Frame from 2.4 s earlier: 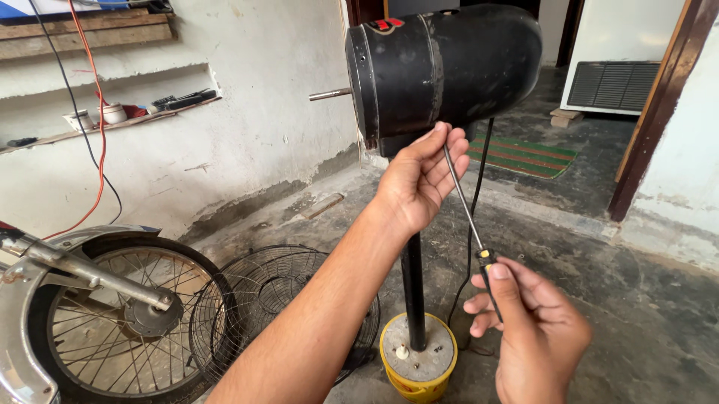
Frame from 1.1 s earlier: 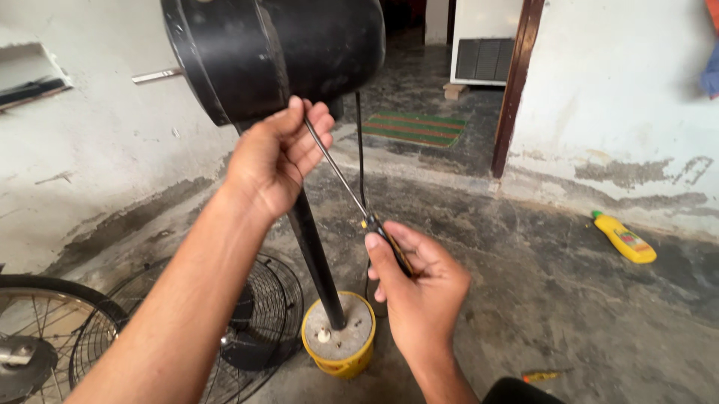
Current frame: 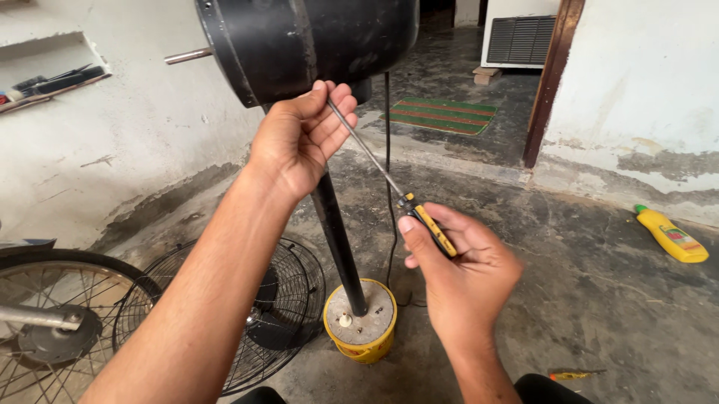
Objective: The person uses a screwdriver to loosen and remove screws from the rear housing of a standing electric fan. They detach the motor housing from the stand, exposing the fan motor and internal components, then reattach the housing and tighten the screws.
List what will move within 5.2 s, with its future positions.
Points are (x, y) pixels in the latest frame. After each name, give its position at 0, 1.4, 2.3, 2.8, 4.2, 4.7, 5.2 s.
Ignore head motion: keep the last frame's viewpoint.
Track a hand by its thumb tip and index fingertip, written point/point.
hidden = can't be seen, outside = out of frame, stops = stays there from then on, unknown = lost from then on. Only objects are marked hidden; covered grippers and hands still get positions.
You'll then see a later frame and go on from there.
yellow and black screwdriver: (394, 186) (373, 188) (376, 189) (390, 197) (385, 198) (392, 192) (388, 190)
left hand: (321, 82)/(331, 83) (320, 79)/(330, 82) (317, 76)/(329, 81) (328, 89)/(330, 98) (304, 88)/outside (318, 93)/outside (321, 96)/outside
right hand: (412, 223)/(425, 206) (394, 219)/(398, 204) (393, 222)/(394, 208) (405, 221)/(408, 209) (393, 225)/(400, 207) stops

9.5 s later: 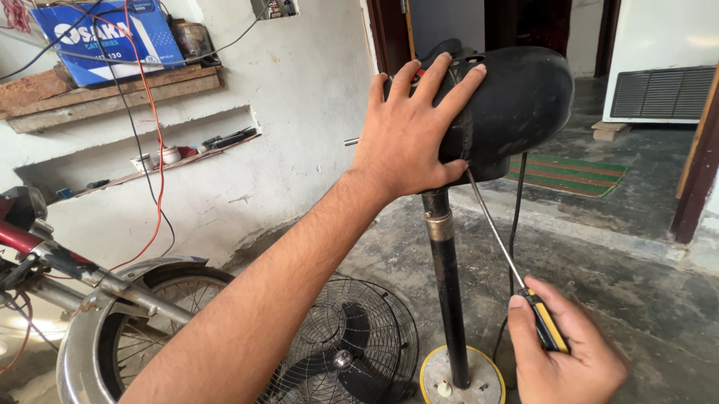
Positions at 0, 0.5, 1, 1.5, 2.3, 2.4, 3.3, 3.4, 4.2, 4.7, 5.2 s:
right hand: (517, 301)/(531, 280) (512, 297)/(528, 277) (511, 299)/(526, 279) (508, 301)/(524, 281) (528, 295)/(517, 281) (526, 295)/(517, 280) (508, 290)/(517, 279) (505, 289)/(519, 281) (510, 288)/(513, 282) (515, 288)/(513, 285) (521, 289)/(517, 285)

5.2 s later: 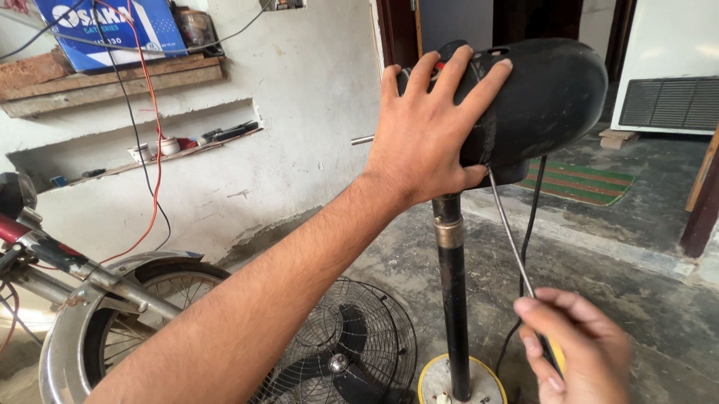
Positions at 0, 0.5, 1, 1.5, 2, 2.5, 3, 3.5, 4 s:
yellow and black screwdriver: (525, 277) (529, 282) (527, 282) (538, 285) (538, 286) (523, 275) (541, 289) (526, 284) (533, 293)
left hand: (471, 171)/(502, 62) (472, 169)/(505, 60) (472, 172)/(503, 61) (475, 168)/(508, 60) (473, 170)/(505, 62) (473, 171)/(506, 62) (473, 173)/(507, 63) (475, 180)/(528, 119) (496, 184)/(498, 181)
right hand: (537, 303)/(532, 297) (555, 293)/(518, 289) (535, 301)/(532, 293) (565, 296)/(541, 283) (554, 299)/(544, 288) (522, 303)/(533, 279) (549, 304)/(542, 283) (529, 300)/(532, 285) (535, 304)/(538, 289)

